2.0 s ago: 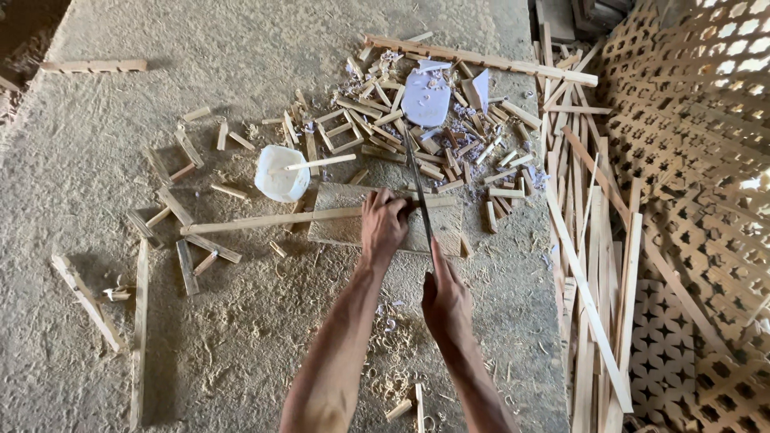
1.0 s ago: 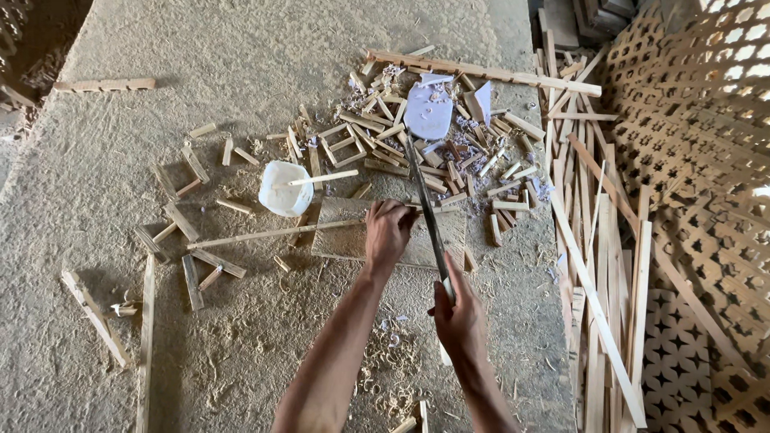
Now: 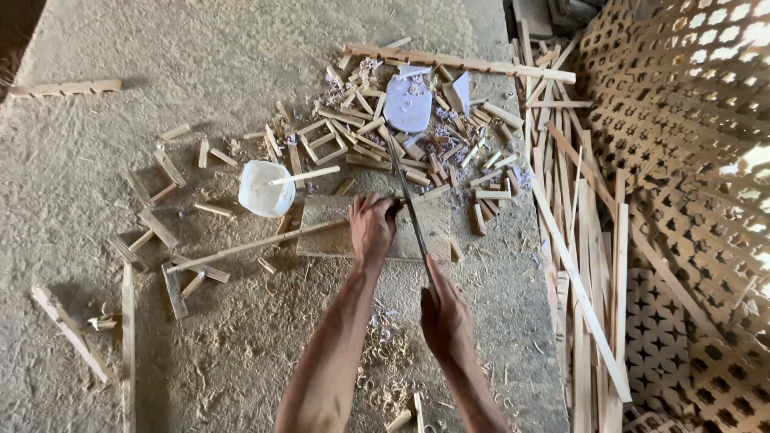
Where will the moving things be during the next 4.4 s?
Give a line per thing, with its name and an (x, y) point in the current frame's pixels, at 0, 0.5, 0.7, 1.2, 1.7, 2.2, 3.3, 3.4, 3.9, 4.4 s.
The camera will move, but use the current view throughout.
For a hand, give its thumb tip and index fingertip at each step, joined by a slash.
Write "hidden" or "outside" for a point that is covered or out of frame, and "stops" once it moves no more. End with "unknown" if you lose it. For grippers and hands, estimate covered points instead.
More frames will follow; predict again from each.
hand saw with white handle: (413, 216) (411, 206) (407, 203) (424, 244) (433, 247) (432, 249) (420, 222) (417, 215) (413, 218) (424, 249)
right hand: (429, 290)/(432, 258) (421, 273)/(422, 242) (416, 273)/(420, 244) (437, 321)/(444, 290) (452, 310)/(465, 258) (455, 318)/(482, 260) (435, 285)/(446, 256) (433, 286)/(441, 249) (425, 289)/(431, 252) (435, 338)/(444, 295)

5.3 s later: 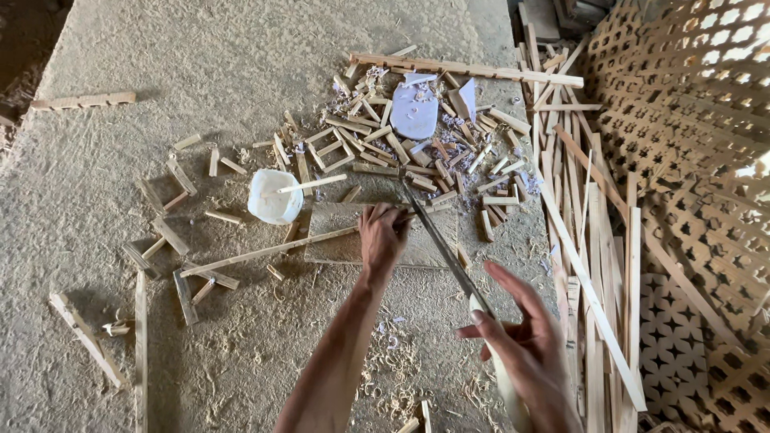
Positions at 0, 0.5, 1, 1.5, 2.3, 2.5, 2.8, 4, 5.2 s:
hand saw with white handle: (454, 265) (459, 263) (436, 243) (422, 213) (431, 260) (433, 262) (460, 277) (417, 217) (423, 224)
right hand: (479, 323)/(495, 268) (481, 324)/(496, 260) (451, 305)/(467, 265) (436, 273)/(435, 241) (443, 345)/(448, 307) (448, 347)/(455, 306) (485, 350)/(511, 286) (434, 279)/(436, 245) (440, 294)/(449, 260)

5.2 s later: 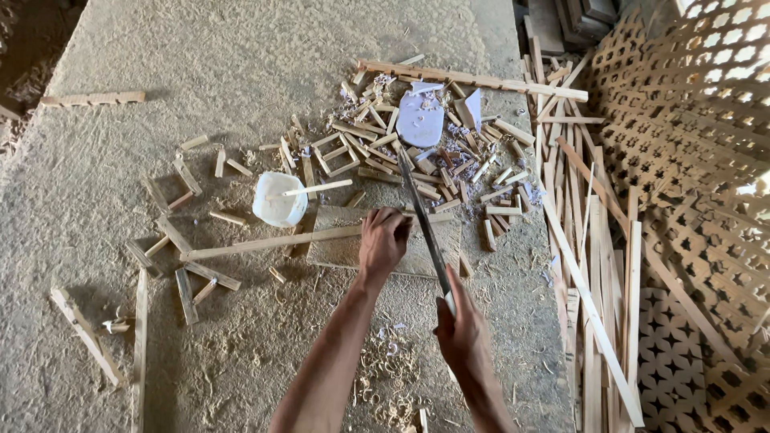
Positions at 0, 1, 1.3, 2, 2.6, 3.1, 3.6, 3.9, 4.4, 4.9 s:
hand saw with white handle: (427, 231) (425, 227) (427, 245) (427, 228) (435, 254) (428, 227) (430, 235) (435, 232) (449, 250) (431, 249)
left hand: (409, 226)/(407, 220) (415, 226)/(409, 221) (410, 227)/(406, 217) (416, 229)/(409, 225) (419, 225)/(412, 220) (418, 229)/(411, 224) (414, 230)/(409, 222) (415, 224)/(410, 228) (414, 234)/(412, 233) (420, 239)/(410, 238)
right hand: (442, 301)/(451, 267) (440, 292)/(443, 260) (439, 322)/(441, 288) (438, 295)/(440, 260) (440, 334)/(450, 298) (442, 298)/(446, 265) (440, 302)/(444, 266) (441, 300)/(457, 257) (460, 322)/(476, 287) (441, 318)/(454, 285)

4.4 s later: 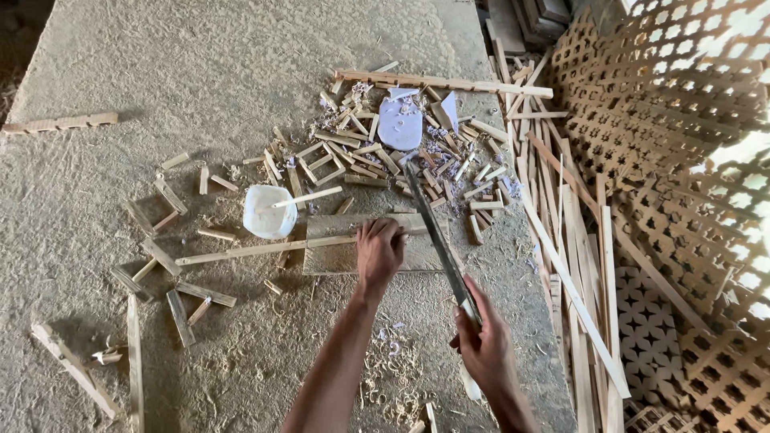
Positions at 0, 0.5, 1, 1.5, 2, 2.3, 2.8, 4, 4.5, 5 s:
hand saw with white handle: (440, 247) (423, 247) (418, 240) (418, 246) (422, 246) (420, 243) (420, 244) (428, 239) (422, 239) (422, 246)
right hand: (457, 314)/(469, 279) (439, 312)/(448, 279) (429, 310)/(437, 276) (435, 318)/(439, 284) (440, 309)/(445, 275) (437, 308)/(441, 272) (436, 311)/(438, 278) (451, 298)/(449, 252) (435, 300)/(444, 268) (441, 315)/(443, 280)

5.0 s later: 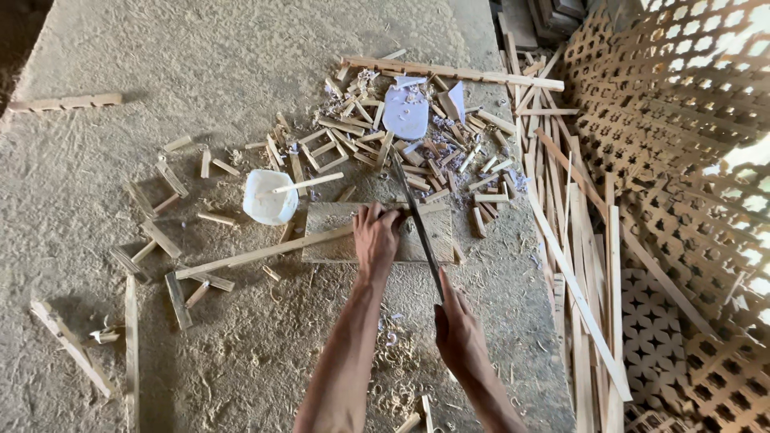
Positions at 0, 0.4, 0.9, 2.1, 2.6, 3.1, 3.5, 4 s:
hand saw with white handle: (422, 235) (426, 231) (423, 226) (423, 233) (494, 253) (511, 268) (482, 261) (442, 248)
long thin wooden strip: (310, 241) (315, 239) (310, 238) (312, 237) (290, 242) (310, 233) stops
left hand: (404, 218)/(399, 211) (408, 217)/(405, 208) (406, 213)/(401, 212) (406, 211)/(400, 208) (402, 219)/(403, 211) (380, 207)/(380, 193) (375, 227)/(375, 221) (376, 216)/(378, 206)
right hand: (439, 306)/(442, 270) (439, 304)/(454, 268) (433, 288)/(449, 250) (439, 310)/(444, 273) (505, 330)/(515, 303) (520, 341)/(537, 314) (489, 338)/(506, 307) (459, 321)/(473, 290)

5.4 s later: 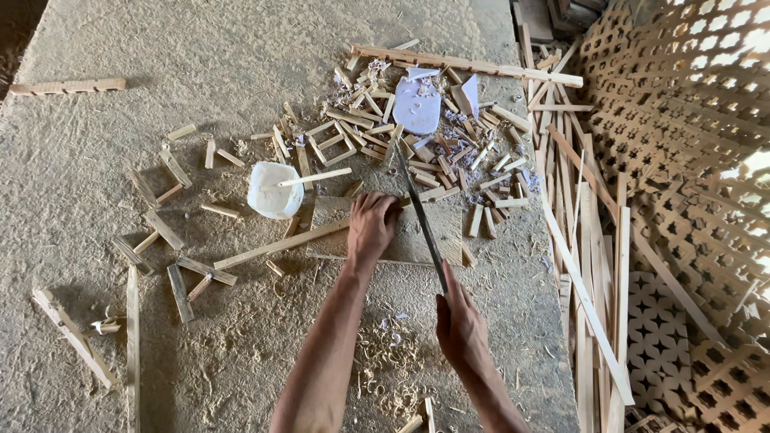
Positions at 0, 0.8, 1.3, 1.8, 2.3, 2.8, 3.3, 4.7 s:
hand saw with white handle: (423, 224) (425, 219) (422, 214) (422, 215) (420, 215) (417, 209) (421, 216) (414, 208)
right hand: (443, 294)/(449, 263) (441, 289)/(446, 257) (437, 287)/(446, 254) (439, 287)/(446, 254) (435, 282)/(440, 250) (431, 279)/(432, 239) (437, 293)/(437, 253) (427, 271)/(434, 240)

